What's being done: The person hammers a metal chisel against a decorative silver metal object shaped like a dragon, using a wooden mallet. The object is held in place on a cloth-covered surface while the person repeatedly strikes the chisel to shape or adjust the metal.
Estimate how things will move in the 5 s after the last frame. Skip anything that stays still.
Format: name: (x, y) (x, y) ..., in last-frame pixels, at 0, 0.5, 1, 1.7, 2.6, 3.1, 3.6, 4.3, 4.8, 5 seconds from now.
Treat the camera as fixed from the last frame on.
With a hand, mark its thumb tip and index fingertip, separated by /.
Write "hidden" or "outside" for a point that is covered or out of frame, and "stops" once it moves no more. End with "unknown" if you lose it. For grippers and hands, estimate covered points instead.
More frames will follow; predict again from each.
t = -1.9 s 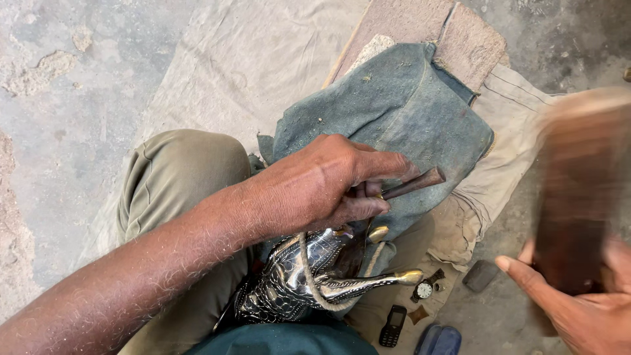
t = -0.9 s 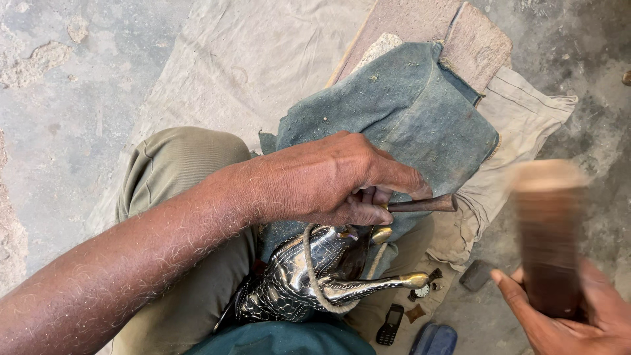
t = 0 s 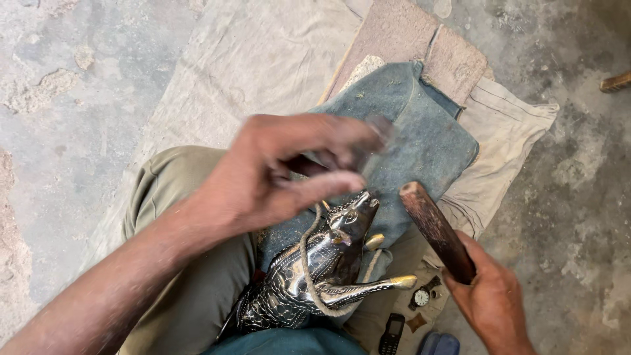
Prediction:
wooden mallet stick: (442, 240) (449, 240) (507, 213) (573, 163) (505, 182) (496, 182) (521, 229) (537, 305) (442, 250) (551, 271)
metal chisel: (363, 158) (360, 162) (377, 150) (378, 166) (398, 171) (397, 182) (406, 199) (403, 232) (406, 181) (408, 187)
left hand: (354, 189)/(374, 143) (361, 194)/(365, 161) (377, 181)/(382, 143) (383, 193)/(368, 168) (387, 204)/(393, 168) (387, 215)/(398, 175) (387, 226)/(413, 188) (384, 238)/(416, 224) (389, 209)/(407, 172) (394, 208)/(422, 172)
right hand: (446, 270)/(459, 227) (441, 270)/(468, 236) (477, 260)/(502, 222) (520, 240)/(550, 216) (514, 230)/(519, 193) (490, 241)/(496, 211) (480, 279)/(492, 259) (465, 291)/(495, 270) (439, 285)/(456, 253) (480, 286)/(499, 257)

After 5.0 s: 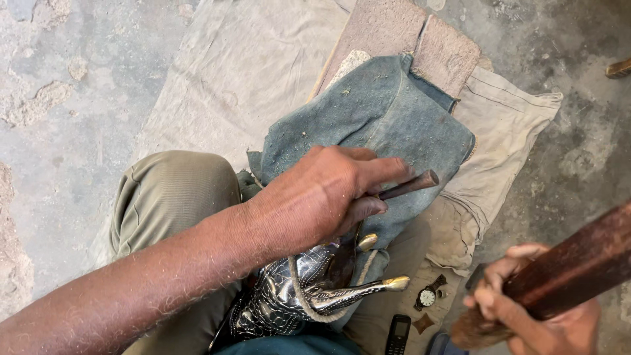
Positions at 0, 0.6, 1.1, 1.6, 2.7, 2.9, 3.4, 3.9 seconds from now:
wooden mallet stick: (567, 273) (539, 255) (500, 260) (538, 259) (539, 261) (486, 251) (536, 252) (522, 259)
metal chisel: (401, 188) (409, 202) (407, 200) (407, 208) (402, 207) (402, 213) (403, 213) (400, 225)
left hand: (388, 211)/(415, 172) (388, 217)/(421, 188) (387, 215)/(419, 186) (387, 207)/(418, 198) (386, 231)/(425, 191) (384, 227)/(426, 195) (384, 234)/(421, 202) (383, 244)/(423, 212)
right hand: (490, 291)/(509, 259) (484, 314)/(494, 295) (485, 307)/(501, 295) (475, 312)/(486, 297) (468, 290)/(494, 274) (466, 281)/(479, 261) (464, 279)/(477, 261) (474, 276)/(490, 261)

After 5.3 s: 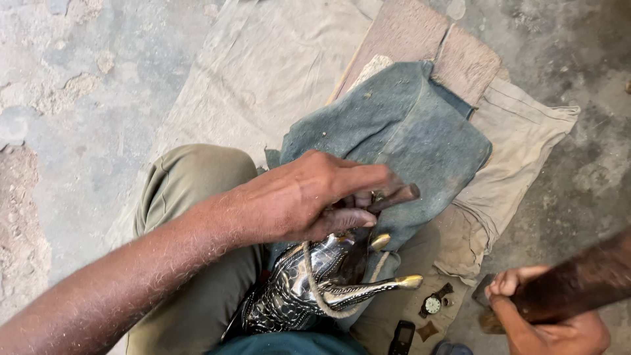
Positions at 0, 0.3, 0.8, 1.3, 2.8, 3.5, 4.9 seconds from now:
wooden mallet stick: (577, 281) (546, 241) (494, 240) outside outside (552, 190) (529, 172)
metal chisel: (389, 200) (386, 214) (388, 215) (405, 163) (396, 168) (396, 166) (389, 179)
left hand: (376, 231)/(401, 196) (374, 232)/(405, 200) (374, 231)/(403, 203) (393, 192)/(412, 139) (396, 197)/(387, 169) (392, 195)/(398, 149) (390, 203)/(396, 159)
right hand: (496, 289)/(511, 275) (525, 276)/(544, 249) (525, 275)/(533, 248) (574, 249)/(607, 220) (599, 253)/(622, 208) (599, 236)/(601, 203) (603, 238)/(577, 183)

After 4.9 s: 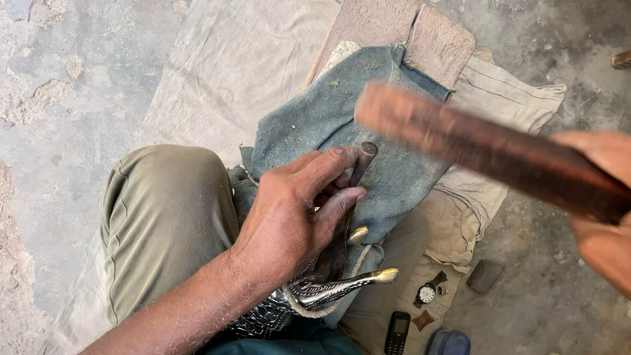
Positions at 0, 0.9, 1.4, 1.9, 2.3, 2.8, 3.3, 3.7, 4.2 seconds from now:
wooden mallet stick: (503, 158) (495, 156) (498, 149) (601, 156) (496, 171) (507, 154) (573, 126) (567, 143) (512, 196)
metal chisel: (358, 173) (354, 165) (355, 169) (358, 169) (364, 172) (368, 175) (372, 177) (374, 183) (379, 192)
left hand: (361, 197)/(362, 151) (360, 198)/(353, 154) (359, 197)/(355, 152) (361, 202)/(355, 164) (362, 201)/(362, 163) (364, 205)/(358, 174) (367, 207)/(368, 176) (368, 215)/(369, 178) (366, 222)/(378, 185)
right hand: (576, 218)/(549, 165) (567, 212)/(533, 162) (564, 203)/(536, 163) (550, 185)/(553, 138) (548, 208)/(527, 182) (526, 216)/(520, 179) (524, 222)/(524, 185) (519, 234)/(523, 193) (503, 249)/(512, 229)

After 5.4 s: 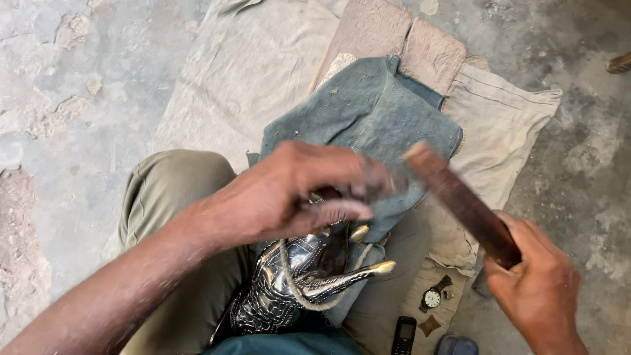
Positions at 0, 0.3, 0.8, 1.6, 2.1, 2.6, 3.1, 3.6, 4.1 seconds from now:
wooden mallet stick: (471, 212) (582, 244) (534, 187) (572, 154) (497, 165) (507, 176) (369, 324) hidden hidden
metal chisel: (380, 185) (355, 151) (367, 165) (357, 158) (351, 171) (345, 170) (342, 300) (313, 311) (321, 277)
engraved silver animal figurine: (286, 278) (286, 278) (286, 278) (286, 278) (286, 278) (286, 278) (292, 254) (294, 271) (337, 299)
left hand: (369, 217)/(381, 191) (361, 181)/(341, 168) (364, 191)/(377, 151) (363, 188)/(357, 158) (359, 195)/(345, 170) (357, 187)/(349, 159) (340, 299)/(343, 248) (347, 290)/(352, 248) (373, 279)/(389, 245)
right hand: (488, 259)/(500, 221) (537, 241)/(574, 198) (528, 247)/(534, 218) (528, 232)/(540, 210) (534, 214)/(540, 172) (543, 216)/(558, 170) (376, 301)/(387, 286) (320, 311)/(313, 302) (367, 346)/(343, 322)

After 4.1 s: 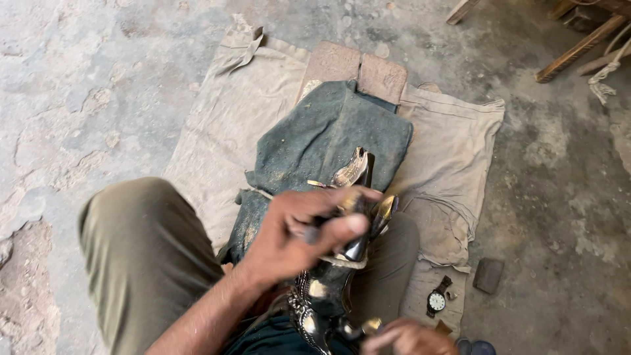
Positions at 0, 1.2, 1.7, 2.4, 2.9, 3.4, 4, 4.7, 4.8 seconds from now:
wooden mallet stick: hidden hidden hidden hidden hidden (439, 261) (541, 228) (531, 250) (564, 242)
metal chisel: (314, 235) (279, 248) (287, 185) (287, 188) (333, 166) (363, 174) (393, 179) (409, 190) (410, 190)
engraved silver animal figurine: (332, 266) (332, 275) (295, 256) (302, 261) (304, 255) stops
left hand: (353, 226)/(364, 204) (304, 249)/(296, 227) (302, 189)/(293, 194) (303, 202)/(302, 191) (340, 179)/(346, 169) (366, 198)/(368, 165) (384, 202)/(400, 164) (390, 210)/(416, 175) (392, 209)/(420, 176)
right hand: (375, 337)/(350, 322) (361, 333)/(358, 302) (314, 308)/(291, 308) (390, 246)/(392, 232) (357, 226)/(358, 203) (418, 265)/(420, 256) (481, 283)/(494, 255) (525, 297)/(529, 263) (528, 297)/(537, 258)

